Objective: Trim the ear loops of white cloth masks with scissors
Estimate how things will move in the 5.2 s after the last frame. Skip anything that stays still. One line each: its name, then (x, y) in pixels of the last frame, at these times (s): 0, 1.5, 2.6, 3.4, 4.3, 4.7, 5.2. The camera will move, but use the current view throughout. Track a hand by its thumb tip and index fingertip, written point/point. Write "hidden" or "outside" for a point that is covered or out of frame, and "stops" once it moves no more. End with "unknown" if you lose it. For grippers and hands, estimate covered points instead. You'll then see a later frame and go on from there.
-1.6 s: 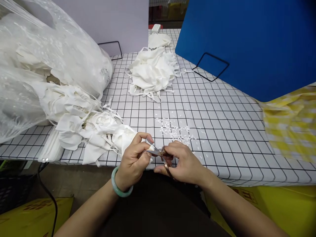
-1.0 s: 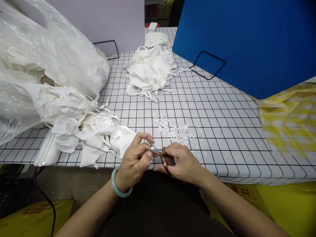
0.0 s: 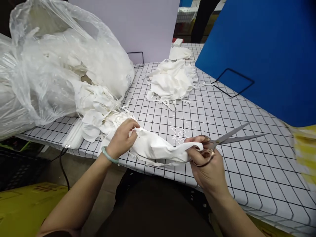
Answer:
metal scissors with copper handles: (217, 142) (211, 132) (169, 125) (171, 157) (173, 157) (177, 159) (211, 157)
white cloth mask: (160, 148) (163, 151) (151, 145) (150, 144) (150, 140) (150, 137) (155, 138)
left hand: (139, 130)/(145, 128) (137, 149)/(137, 152) (142, 150)/(145, 156) (160, 147)/(164, 155) (167, 152)/(167, 160) (170, 153)/(176, 159) (187, 155)/(187, 163)
right hand: (183, 145)/(192, 143) (181, 136)/(188, 132) (155, 132)/(155, 128) (160, 169)/(171, 167) (164, 167)/(179, 171) (168, 167)/(186, 173) (199, 163)/(208, 169)

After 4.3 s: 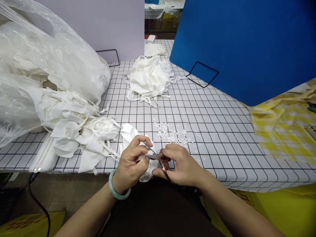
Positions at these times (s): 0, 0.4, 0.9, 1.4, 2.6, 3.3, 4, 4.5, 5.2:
metal scissors with copper handles: (159, 157) (163, 157) (193, 148) (146, 153) (120, 129) (153, 177) (145, 129) (142, 140) (133, 143)
white cloth mask: (133, 144) (133, 141) (135, 140) (140, 152) (147, 75) stops
white cloth mask: hidden hidden hidden hidden (97, 132) (81, 142) (110, 135) (116, 135) (114, 142)
left hand: (150, 154)/(152, 162) (154, 154)/(161, 159) (171, 152)/(172, 160) (134, 155)/(141, 148) (91, 133)/(97, 135) (81, 133)/(88, 130) (128, 145)/(136, 151) (124, 150)/(133, 158) (103, 150)/(110, 161)
right hand: (150, 170)/(166, 169) (155, 169)/(173, 169) (183, 156)/(192, 160) (148, 156)/(147, 155) (107, 138)/(115, 132) (140, 185)/(148, 179) (129, 139)/(133, 133) (136, 150)/(134, 146) (125, 146)/(126, 142)

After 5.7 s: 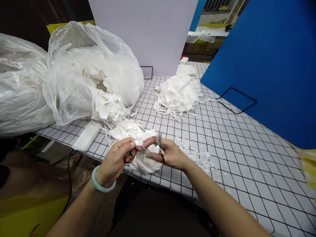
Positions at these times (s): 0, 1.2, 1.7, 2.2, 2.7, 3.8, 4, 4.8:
metal scissors with copper handles: (159, 143) (184, 167) (187, 168) (188, 169) (200, 172) (161, 153) (172, 145) (166, 144)
white cloth mask: (147, 153) (156, 147) (157, 148) (158, 147) (164, 146) (152, 149) (153, 148) (155, 141)
left hand: (135, 142)/(138, 150) (178, 154)/(184, 165) (177, 158)/(183, 168) (180, 160)/(184, 169) (195, 161)/(199, 171) (147, 151)/(145, 151) (150, 155)/(145, 157) (156, 147)/(161, 154)
right hand: (148, 155)/(148, 149) (175, 177)/(183, 177) (178, 176)/(193, 182) (178, 176)/(193, 182) (190, 174)/(208, 189) (152, 160)/(157, 156) (157, 149)/(160, 148) (150, 152)/(156, 150)

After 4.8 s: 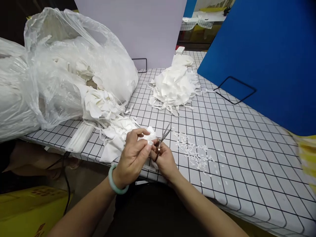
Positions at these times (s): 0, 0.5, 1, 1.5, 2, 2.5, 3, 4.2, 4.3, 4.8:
metal scissors with copper handles: (161, 140) (171, 161) (172, 161) (174, 161) (193, 163) (182, 162) (207, 40) (160, 130) (173, 122) (151, 127)
white cloth mask: (149, 138) (146, 138) (145, 138) (145, 138) (145, 142) (151, 154) (157, 105) (173, 83) stops
white cloth mask: hidden hidden hidden hidden hidden hidden hidden hidden (116, 111) (123, 113)
left hand: (149, 144)/(155, 152) (160, 147)/(164, 161) (164, 152)/(165, 166) (166, 153)/(171, 164) (187, 153)/(188, 164) (150, 143)/(152, 157) (165, 38)/(171, 47) (120, 115)/(121, 120) (135, 125)/(137, 131) (160, 159)/(160, 164)
right hand: (144, 150)/(151, 147) (165, 174)/(176, 173) (166, 174)/(179, 174) (165, 170)/(180, 174) (184, 164)/(196, 176) (167, 171)/(171, 159) (184, 61)/(187, 54) (147, 134)/(152, 134) (154, 130)/(157, 131) (140, 135)/(146, 133)

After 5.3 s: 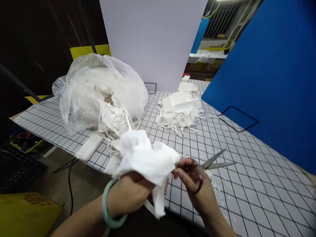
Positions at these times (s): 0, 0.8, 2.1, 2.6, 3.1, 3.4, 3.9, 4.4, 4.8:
metal scissors with copper handles: (203, 167) (161, 162) (179, 181) (181, 185) (182, 186) (186, 188) (225, 194) (176, 163) (168, 158)
white cloth mask: (146, 160) (147, 160) (148, 164) (151, 164) (153, 164) (154, 164) (161, 168) (146, 159) (148, 153)
left hand: (169, 162)/(173, 167) (155, 169)/(158, 174) (170, 169)/(173, 181) (174, 176)/(171, 187) (176, 179)/(179, 189) (181, 179)/(186, 190) (205, 181)/(202, 191) (147, 121)/(148, 123) (147, 165)/(149, 166)
right hand: (172, 171)/(172, 168) (153, 166)/(154, 160) (172, 194)/(181, 196) (171, 196)/(187, 202) (172, 197)/(189, 204) (176, 196)/(193, 206) (209, 191)/(207, 194) (165, 164)/(169, 161) (158, 162)/(163, 162)

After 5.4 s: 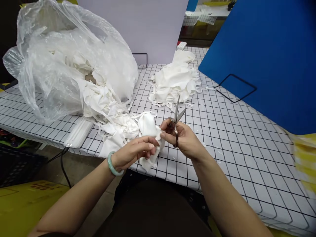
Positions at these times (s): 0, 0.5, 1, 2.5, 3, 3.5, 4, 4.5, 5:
metal scissors with copper handles: (175, 123) (175, 121) (170, 126) (174, 155) (175, 159) (176, 160) (205, 164) (152, 125) (168, 104)
white cloth mask: (150, 136) (152, 133) (151, 134) (154, 129) (156, 130) (157, 129) (160, 132) (145, 134) (170, 71)
left hand: (156, 145)/(157, 146) (165, 139)/(166, 137) (157, 140)/(162, 145) (165, 146)/(168, 157) (166, 150)/(167, 161) (171, 152)/(173, 161) (183, 153)/(184, 161) (146, 132)/(154, 127) (177, 106)/(179, 102)
right hand: (158, 135)/(163, 130) (159, 131)/(162, 127) (155, 137)/(159, 134) (165, 167)/(176, 168) (163, 170)/(178, 172) (166, 169)/(182, 176) (191, 168)/(194, 172) (152, 125)/(153, 124) (167, 112)/(166, 111)

